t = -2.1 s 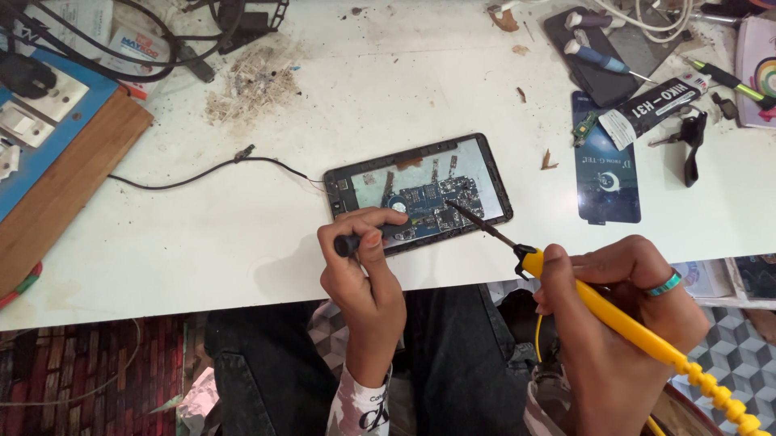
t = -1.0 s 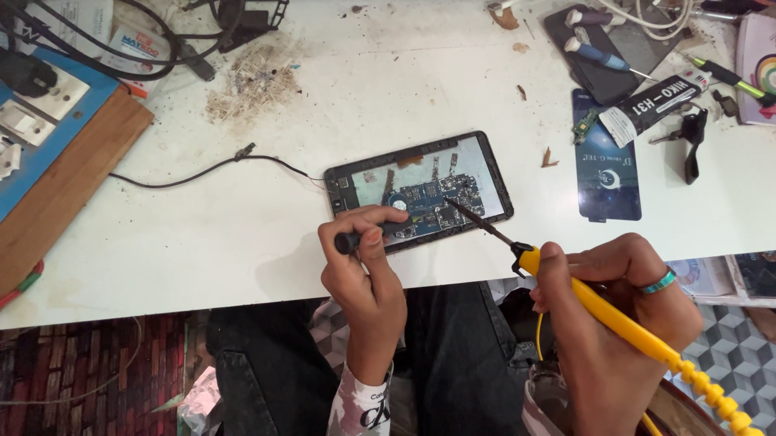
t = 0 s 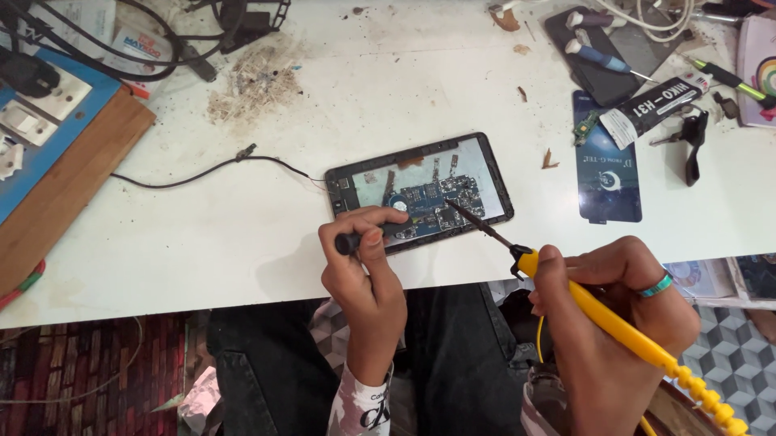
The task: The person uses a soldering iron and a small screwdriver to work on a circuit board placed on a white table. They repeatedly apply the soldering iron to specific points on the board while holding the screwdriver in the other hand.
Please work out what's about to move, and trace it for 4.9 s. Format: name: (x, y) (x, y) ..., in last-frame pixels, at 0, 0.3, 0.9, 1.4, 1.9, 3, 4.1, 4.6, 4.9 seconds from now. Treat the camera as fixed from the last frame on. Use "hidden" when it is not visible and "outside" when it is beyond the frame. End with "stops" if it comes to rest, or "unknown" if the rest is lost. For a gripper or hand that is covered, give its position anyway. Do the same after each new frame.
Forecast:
yellow soldering iron: (587, 303) (584, 305) (572, 313) (573, 310) (576, 310) stops

